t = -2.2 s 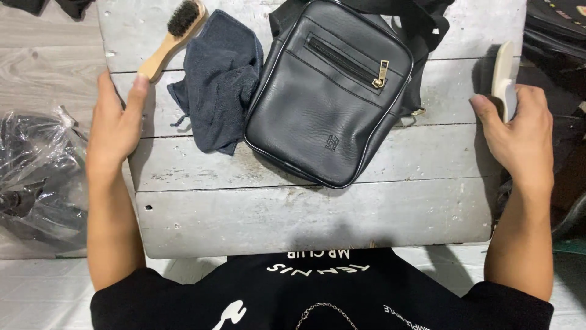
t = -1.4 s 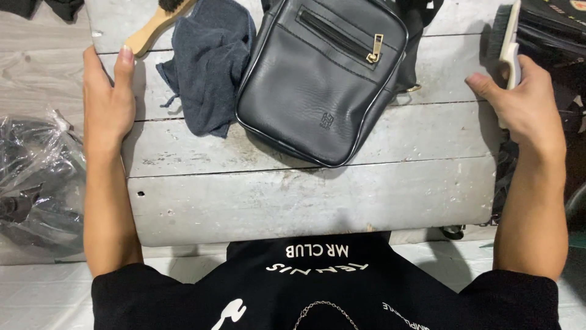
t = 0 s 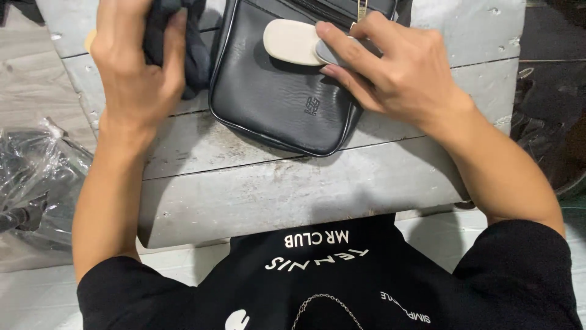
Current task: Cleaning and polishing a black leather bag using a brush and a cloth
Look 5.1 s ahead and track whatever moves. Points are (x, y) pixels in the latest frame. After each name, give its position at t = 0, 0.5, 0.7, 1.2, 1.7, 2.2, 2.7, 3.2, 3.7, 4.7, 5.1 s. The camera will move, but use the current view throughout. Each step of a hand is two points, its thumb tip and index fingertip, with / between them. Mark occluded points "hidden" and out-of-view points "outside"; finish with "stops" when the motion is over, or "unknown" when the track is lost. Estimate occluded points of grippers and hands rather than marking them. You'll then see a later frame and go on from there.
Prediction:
white brush with grey grip: (316, 48) (327, 51) (320, 85) outside outside (294, 114) (303, 29) (286, 116) outside (321, 124) (332, 104)
dark blue-grey cloth: (176, 48) (222, 25) (217, 25) (228, 33) (279, 58) (212, 15) (204, 14) (208, 16) (256, 43) (221, 17) (227, 23)
left hand: (177, 19)/outside (218, 23)/outside (219, 24)/outside (236, 45)/(241, 8) (303, 97)/(315, 85) (209, 6)/(224, 1) (223, 13)/(223, 4) (219, 7)/outside (275, 64)/(286, 24) (234, 8)/outside (236, 12)/outside
right hand: (326, 61)/(323, 28) (335, 74)/(328, 43) (336, 93)/(326, 58) (370, 13)/outside (368, 10)/outside (312, 118)/(302, 86) (306, 64)/(303, 25) (303, 116)/(291, 81) (357, 15)/outside (335, 129)/(319, 95) (342, 110)/(326, 72)

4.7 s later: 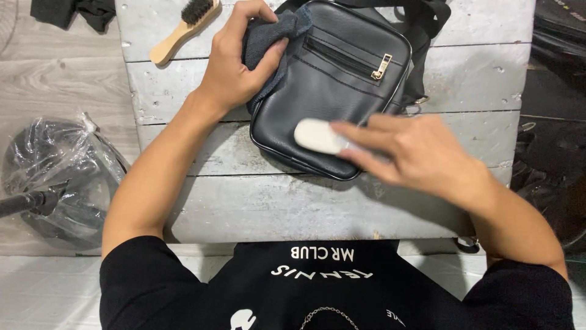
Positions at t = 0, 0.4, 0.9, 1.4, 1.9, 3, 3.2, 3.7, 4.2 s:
white brush with grey grip: (339, 142) (349, 127) (380, 52) (373, 58) (368, 52) (341, 117) (375, 59) (386, 36) (369, 51)
dark blue-grey cloth: (270, 48) (274, 53) (301, 64) (317, 108) (303, 69) (298, 25) (297, 23) (326, 79) (313, 103)
black leather bag: (331, 90) (331, 90) (331, 90) (328, 103) (323, 101) (315, 79) stops
left hand: (282, 42)/(270, 21) (283, 46)/(279, 31) (300, 100)/(316, 79) (324, 132)/(333, 114) (316, 99)/(311, 54) (309, 50)/(297, 10) (310, 50)/(295, 9) (334, 130)/(354, 102) (304, 132)/(321, 129)
right hand: (350, 147)/(339, 118) (358, 132)/(348, 100) (381, 74)/(385, 41) (378, 75)/(383, 42) (370, 66)/(379, 33) (357, 123)/(346, 94) (374, 82)/(376, 49) (389, 57)/(392, 14) (385, 73)/(377, 24)

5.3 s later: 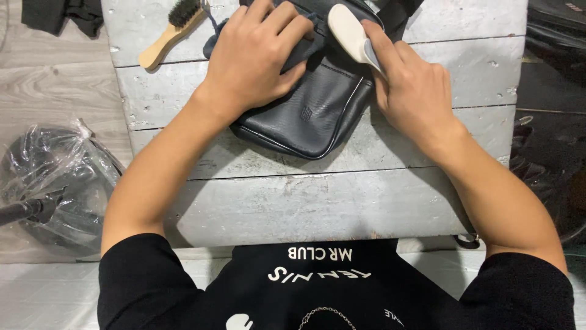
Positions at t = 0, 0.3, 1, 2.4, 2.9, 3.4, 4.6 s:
white brush with grey grip: (361, 48) (360, 46) (362, 46) (370, 52) (371, 51) (354, 74) (360, 56)
dark blue-grey cloth: (288, 48) (287, 48) (287, 48) (243, 29) stops
left hand: (305, 61)/(301, 33) (305, 61)/(302, 33) (305, 62)/(301, 35) (228, 2)/outside unknown
right hand: (381, 72)/(368, 20) (382, 73)/(368, 21) (384, 73)/(369, 21) (388, 65)/(366, 32) (390, 64)/(370, 26) (363, 90)/(354, 66) (363, 74)/(368, 37)

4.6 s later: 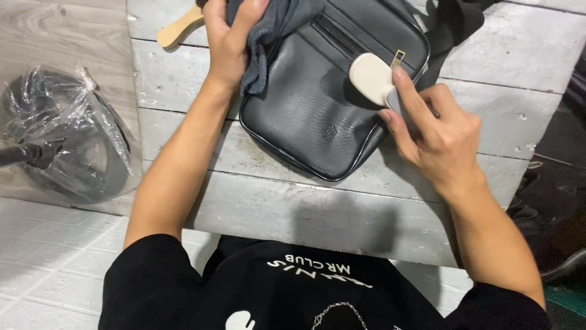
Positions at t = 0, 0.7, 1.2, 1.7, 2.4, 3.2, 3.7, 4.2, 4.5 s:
dark blue-grey cloth: (272, 32) (278, 25) (274, 28) (271, 30) (277, 21) (277, 22) (279, 20) stops

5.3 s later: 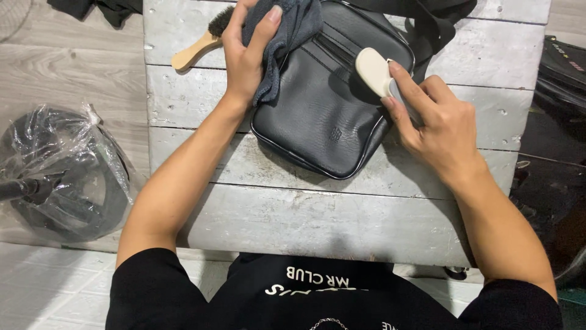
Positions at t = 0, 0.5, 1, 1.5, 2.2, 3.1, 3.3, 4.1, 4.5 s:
white brush with grey grip: (385, 83) (389, 79) (346, 121) (342, 87) (342, 124) (378, 110) (376, 125) (396, 97) (382, 99)
dark blue-grey cloth: (286, 35) (275, 38) (279, 50) (283, 47) (282, 48) (286, 50) (287, 49) (286, 47) (285, 43)
black leather bag: (333, 90) (346, 95) stops
left hand: (274, 13)/(274, 9) (281, 36)/(294, 32) (301, 51)/(295, 46) (299, 52)/(297, 48) stops
right hand: (390, 97)/(394, 67) (392, 93)/(399, 63) (357, 134)/(351, 104) (344, 114)/(335, 85) (355, 138)/(345, 109) (382, 133)/(376, 103) (389, 133)/(381, 106) (399, 122)/(395, 92) (384, 125)/(381, 97)

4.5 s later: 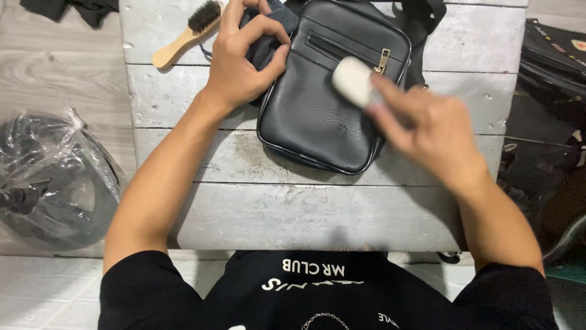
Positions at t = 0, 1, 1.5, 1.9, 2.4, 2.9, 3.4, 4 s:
white brush with grey grip: (369, 92) (356, 108) (374, 86) (371, 91) (330, 149) (331, 89) (341, 80) (344, 112)
right hand: (372, 118)/(368, 90) (366, 121)/(363, 91) (376, 109)/(376, 79) (375, 112)/(370, 84) (346, 153)/(332, 122) (338, 102)/(331, 75) (344, 103)/(340, 69) (350, 127)/(347, 94)

